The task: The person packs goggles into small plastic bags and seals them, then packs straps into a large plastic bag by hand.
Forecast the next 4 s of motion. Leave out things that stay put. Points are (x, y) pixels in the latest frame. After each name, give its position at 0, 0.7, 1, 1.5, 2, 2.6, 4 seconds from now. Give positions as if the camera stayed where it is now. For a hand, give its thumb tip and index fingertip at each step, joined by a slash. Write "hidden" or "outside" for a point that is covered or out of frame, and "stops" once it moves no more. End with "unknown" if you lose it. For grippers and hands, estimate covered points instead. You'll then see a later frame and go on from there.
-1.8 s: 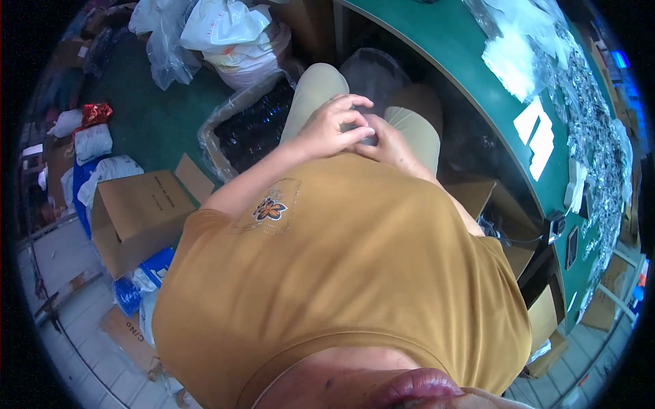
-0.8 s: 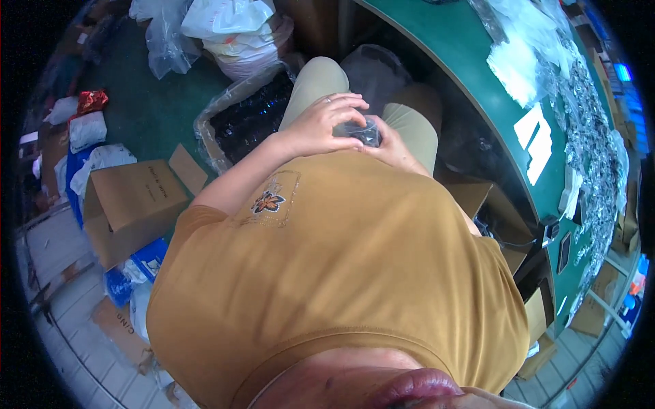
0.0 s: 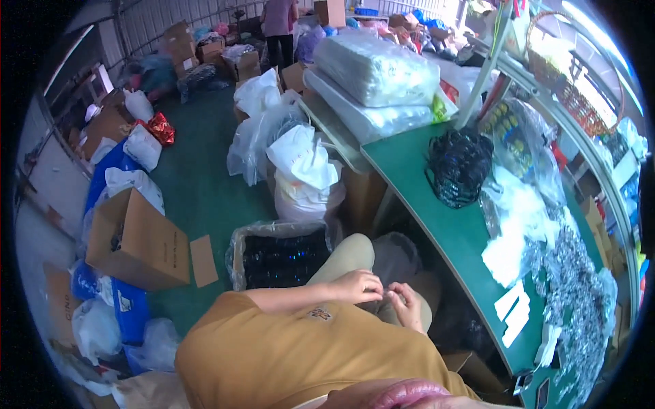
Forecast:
goggles in small clear bag: (382, 302) (384, 300) (384, 300) (379, 300) (380, 289) (358, 284) (360, 281)
left hand: (379, 300)/(378, 295) (380, 298)/(377, 294) (379, 298)/(378, 294) (368, 304)/(361, 297) (370, 295)/(361, 284) (354, 282)/(360, 277) (365, 273)/(366, 270)
right hand: (390, 294)/(391, 290) (387, 296)/(386, 293) (389, 295)/(386, 293) (388, 297)/(386, 297) (397, 285)/(393, 285) (375, 274)/(372, 272) (381, 277)/(377, 274)

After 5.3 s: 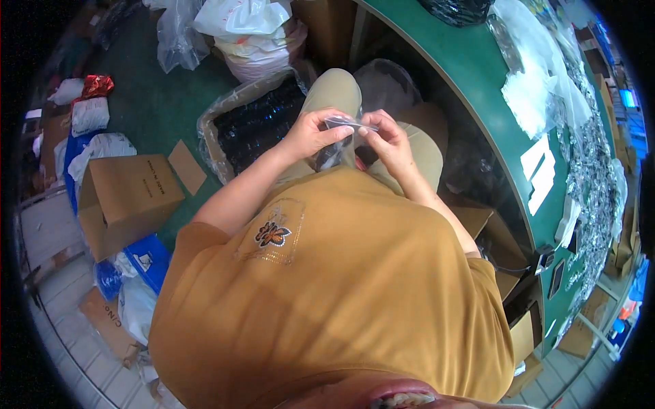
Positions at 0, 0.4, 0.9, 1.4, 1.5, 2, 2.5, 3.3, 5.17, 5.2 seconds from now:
goggles in small clear bag: (338, 141) (336, 139) (334, 147) (327, 144) (327, 143) (318, 140) (314, 142) stops
left hand: (347, 133)/(350, 124) (350, 133)/(353, 119) (317, 122)/(319, 125) (304, 128)/(309, 118) (304, 128)/(308, 120) (312, 132)/(316, 120) (326, 132)/(324, 128) (327, 138)/(324, 129) (334, 144)/(328, 134) (334, 144)/(328, 133)
right hand: (363, 131)/(362, 131) (362, 130)/(359, 128) (350, 141)/(344, 139) (347, 133)/(339, 129) (346, 131)/(337, 127) (337, 131)/(327, 127) (341, 128)/(340, 124) (336, 129)/(333, 128) stops

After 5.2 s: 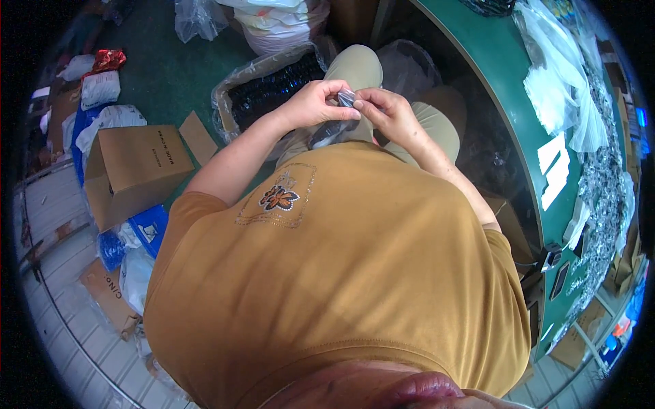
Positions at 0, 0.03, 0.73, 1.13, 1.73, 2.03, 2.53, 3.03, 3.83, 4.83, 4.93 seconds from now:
goggles in small clear bag: (336, 119) (336, 118) (333, 126) (337, 113) (380, 130) (446, 142) (429, 154) (434, 172) hidden hidden hidden
left hand: (356, 116)/(350, 107) (356, 116)/(350, 106) (357, 121)/(352, 108) (353, 104)/(350, 93) (373, 119)/(370, 111) (349, 96)/(342, 92) (430, 147)/(429, 137) (412, 168)/(408, 162) (389, 149)/(385, 146) (365, 108)/(363, 106) (371, 111)/(370, 108)
right hand: (358, 106)/(356, 99) (358, 104)/(356, 98) (352, 103)/(351, 98) (366, 98)/(365, 93) (397, 122)/(395, 117) (473, 147)/(474, 140) (445, 146)/(446, 143) (453, 186)/(450, 182) (508, 246)/(511, 245) (392, 94)/(404, 90) (391, 90)/(407, 95)

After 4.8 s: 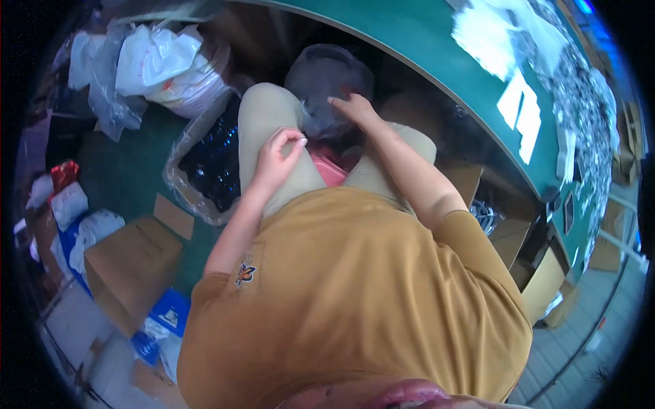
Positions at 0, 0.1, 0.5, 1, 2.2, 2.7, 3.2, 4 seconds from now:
empty crumpled clear plastic bag: (327, 82) (327, 82) (325, 85) (338, 82) (285, 78) (207, 160) (216, 163) (218, 176)
large clear bag of straps: hidden hidden hidden hidden hidden (313, 78) (313, 78) (326, 84)
left hand: (301, 142)/(298, 140) (308, 142)/(306, 139) (322, 115)/(322, 113) (337, 76)/(318, 67) (262, 87)/(264, 86) (194, 180)/(195, 182) (217, 146)/(202, 152) (272, 112)/(270, 103)
right hand: (330, 106)/(342, 94) (330, 99)/(349, 95) (350, 111)/(350, 110) (366, 110)/(368, 108) (392, 89)/(384, 93) (351, 78)/(340, 75) (349, 94)/(349, 92) (351, 93)/(350, 93)

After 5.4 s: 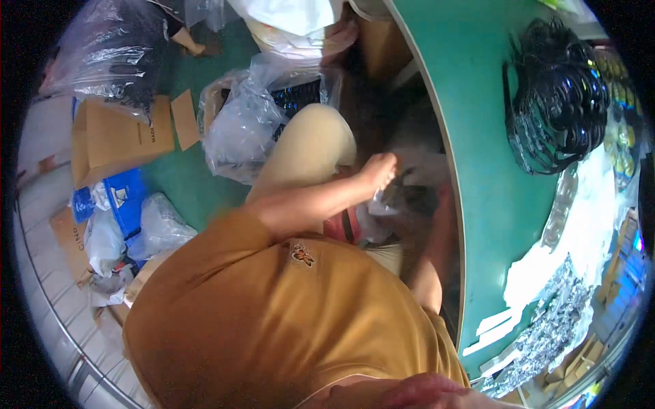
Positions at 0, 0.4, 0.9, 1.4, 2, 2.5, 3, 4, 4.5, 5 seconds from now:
large clear bag of straps: (409, 184) (143, 264) (105, 262) (168, 225) (203, 176) (215, 153) (241, 131) (222, 161) (224, 176) (223, 165)
bundle of green and black straps: hidden hidden hidden (207, 193) (237, 157) (255, 137) (257, 146) (246, 175) (240, 180) (239, 163)
left hand: (399, 154)/(395, 165) (188, 174)/(206, 218) (43, 229)/(61, 240) (192, 137)/(201, 136) (234, 187)/(233, 185) (263, 136)/(258, 127) (255, 142)/(259, 126) (241, 220)/(237, 220) (237, 211)/(238, 214) (233, 186)/(226, 158)
right hand: (456, 157)/(456, 148) (344, 167)/(342, 146) (139, 249)/(141, 233) (259, 220)/(259, 226) (294, 207)/(292, 211) (313, 201)/(323, 199) (274, 139)/(274, 132) (272, 168)/(276, 161) (250, 167)/(246, 153) (247, 157)/(247, 154)

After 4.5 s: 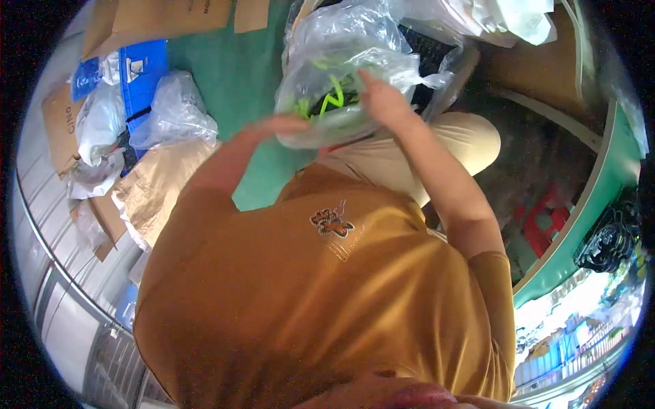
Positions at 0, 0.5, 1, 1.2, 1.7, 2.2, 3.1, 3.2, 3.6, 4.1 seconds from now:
large clear bag of straps: (346, 96) (357, 83) (360, 80) (361, 84) (358, 92) (352, 92) (350, 95) (348, 98) (351, 103) (346, 78)
bundle of green and black straps: (331, 97) (343, 80) (348, 68) (344, 73) (339, 79) (338, 66) (338, 66) (339, 67) (329, 65) outside
left hand: (307, 127)/(303, 130) (321, 100)/(328, 67) (342, 95)/(357, 62) (341, 95)/(350, 70) (327, 93)/(327, 73) (321, 77)/(310, 51) (324, 80)/(313, 54) (324, 81)/(312, 53) (309, 86)/(300, 56) outside
right hand: (366, 97)/(364, 78) (368, 85)/(366, 80) (379, 84)/(377, 79) (383, 84)/(384, 78) (367, 96)/(363, 89) (372, 104)/(373, 97) (366, 113)/(372, 95) stops

